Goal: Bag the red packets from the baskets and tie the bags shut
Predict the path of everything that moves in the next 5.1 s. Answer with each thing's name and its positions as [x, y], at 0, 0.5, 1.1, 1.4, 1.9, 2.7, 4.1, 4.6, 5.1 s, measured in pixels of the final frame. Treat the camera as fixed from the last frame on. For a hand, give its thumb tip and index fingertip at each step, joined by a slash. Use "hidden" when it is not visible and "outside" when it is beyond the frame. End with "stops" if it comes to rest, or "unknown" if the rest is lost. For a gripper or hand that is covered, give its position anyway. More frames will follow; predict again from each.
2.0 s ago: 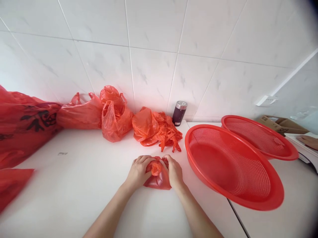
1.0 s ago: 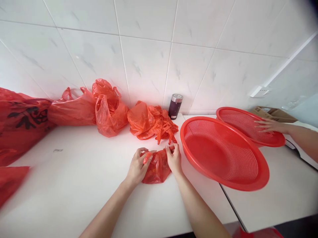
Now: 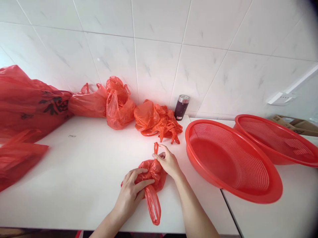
red plastic bag: [152, 177] [151, 176] [144, 185] [154, 182] [88, 151] [11, 174] [34, 161] stops
red plastic colander basket: [276, 140] [276, 140] [276, 140] [276, 140] [276, 140] [276, 140] [276, 140] [277, 138] [283, 141]
left hand: [144, 184]/[154, 180] [142, 185]/[151, 185] [117, 183]/[123, 175] [149, 186]/[149, 175] [97, 136]/[95, 130] [33, 174]/[17, 164] [100, 163]/[105, 151] unknown
right hand: [155, 155]/[158, 145] [162, 147]/[164, 150] [170, 147]/[168, 147] [169, 148]/[168, 147] [165, 148]/[166, 148] [159, 151]/[161, 152] [180, 176]/[176, 174] [266, 156]/[280, 151] [270, 160]/[283, 153]

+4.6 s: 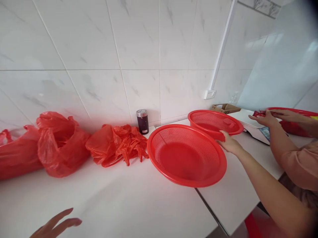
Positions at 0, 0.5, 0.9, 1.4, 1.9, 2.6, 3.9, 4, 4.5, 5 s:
red plastic bag: hidden hidden hidden hidden [121, 154] [111, 165] [86, 209] [89, 209] [90, 203] outside
crumpled red plastic bag: hidden hidden hidden hidden hidden [133, 168] [126, 169] [126, 169] [126, 169] [136, 168]
right hand: [214, 140]/[220, 133] [217, 143]/[221, 134] [178, 170]/[173, 165] [132, 159]/[130, 152] [130, 158]/[127, 155] [111, 178]/[101, 171] [96, 204]/[90, 191] [98, 204]/[94, 181] [111, 183]/[107, 169] [125, 174]/[125, 164]

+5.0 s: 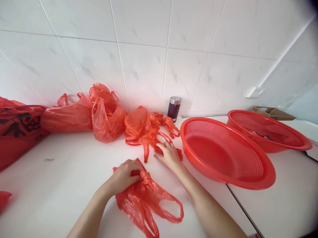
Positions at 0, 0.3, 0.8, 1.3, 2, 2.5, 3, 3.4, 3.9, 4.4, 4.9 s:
red plastic bag: [142, 198] [143, 197] [144, 192] [143, 191] [134, 152] [139, 167] [149, 186] [151, 173] [158, 194] [154, 208] [157, 193]
crumpled red plastic bag: [169, 151] [166, 134] [141, 114] [146, 122] [149, 126] stops
left hand: [138, 175]/[144, 178] [139, 177]/[144, 179] [138, 176]/[140, 179] [138, 177]/[140, 178] [125, 150]/[128, 155] [118, 150]/[123, 148] [147, 194]/[155, 193] [140, 199]/[148, 177] [137, 219]/[153, 196] [136, 229]/[138, 214] [128, 212]/[142, 194]
right hand: [158, 153]/[157, 145] [167, 141]/[167, 137] [142, 118]/[141, 116] [144, 140]/[145, 131] [155, 142]/[155, 140] [185, 142]/[184, 140] [179, 157]/[174, 152] [217, 169]/[207, 164] [187, 207]/[174, 191] [171, 209]/[158, 195] [181, 213]/[165, 176]

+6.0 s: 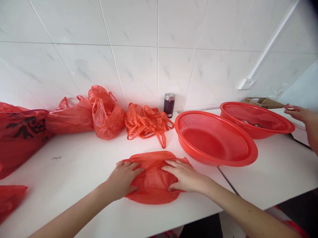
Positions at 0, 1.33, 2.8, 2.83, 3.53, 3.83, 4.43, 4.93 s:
red plastic bag: [154, 177] [162, 174] [198, 189] [197, 188] [166, 177] [155, 173] [159, 192] [161, 184]
red plastic colander basket: [256, 119] hidden [213, 146] [213, 145] [210, 132] [206, 137] [200, 132] [200, 132]
red and white patterned packets: hidden [257, 119] [227, 166] [225, 165] [210, 149] [197, 151] [188, 143] [162, 151]
left hand: [135, 187]/[145, 170] [146, 170]/[151, 163] [179, 176]/[178, 175] [180, 174]/[178, 174] [148, 156]/[153, 157] [148, 153]/[142, 143] [142, 164]/[142, 159] [137, 151]/[136, 151]

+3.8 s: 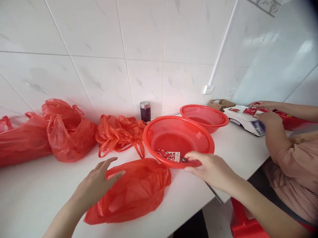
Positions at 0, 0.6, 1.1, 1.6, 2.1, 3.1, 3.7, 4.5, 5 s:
red plastic bag: [132, 190] [136, 212] [138, 201] [124, 191] [129, 188] [128, 189] [126, 189] [128, 188] [127, 190]
red and white patterned packets: [172, 156] [166, 149] [135, 164] [140, 175] [143, 182] stops
small red packets: hidden hidden hidden [165, 152] [171, 148] [122, 178] [121, 194] stops
left hand: [121, 169]/[116, 159] [113, 184]/[116, 177] [108, 170]/[108, 170] [107, 170]/[108, 172] [107, 170]/[109, 172] [105, 170]/[109, 169] [102, 171]/[102, 173] [103, 171]/[104, 169] [107, 170]/[108, 168]
right hand: [188, 164]/[186, 157] [170, 156]/[161, 147] [133, 181]/[124, 155] [140, 188]/[130, 169] [171, 155]/[168, 144] [126, 175]/[122, 165] [179, 157]/[175, 153] [150, 152]/[149, 145] [163, 173]/[153, 161]

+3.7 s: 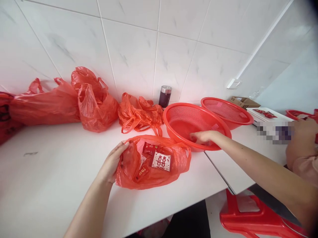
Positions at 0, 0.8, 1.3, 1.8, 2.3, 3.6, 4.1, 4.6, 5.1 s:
red plastic bag: [151, 163] [151, 163] [150, 165] [153, 162] [160, 155] [133, 174] [145, 171] [136, 178] [125, 149]
left hand: [131, 143]/[130, 145] [131, 143]/[131, 143] [135, 143]/[133, 143] [130, 167]/[124, 163] [85, 102]/[94, 106] [136, 111]/[139, 124] [131, 117]/[132, 130] [139, 116]/[140, 133] [129, 140]/[136, 140]
right hand: [196, 146]/[193, 141] [175, 135]/[173, 129] [185, 156]/[176, 144] [186, 165]/[186, 153] [215, 110]/[212, 107] unknown

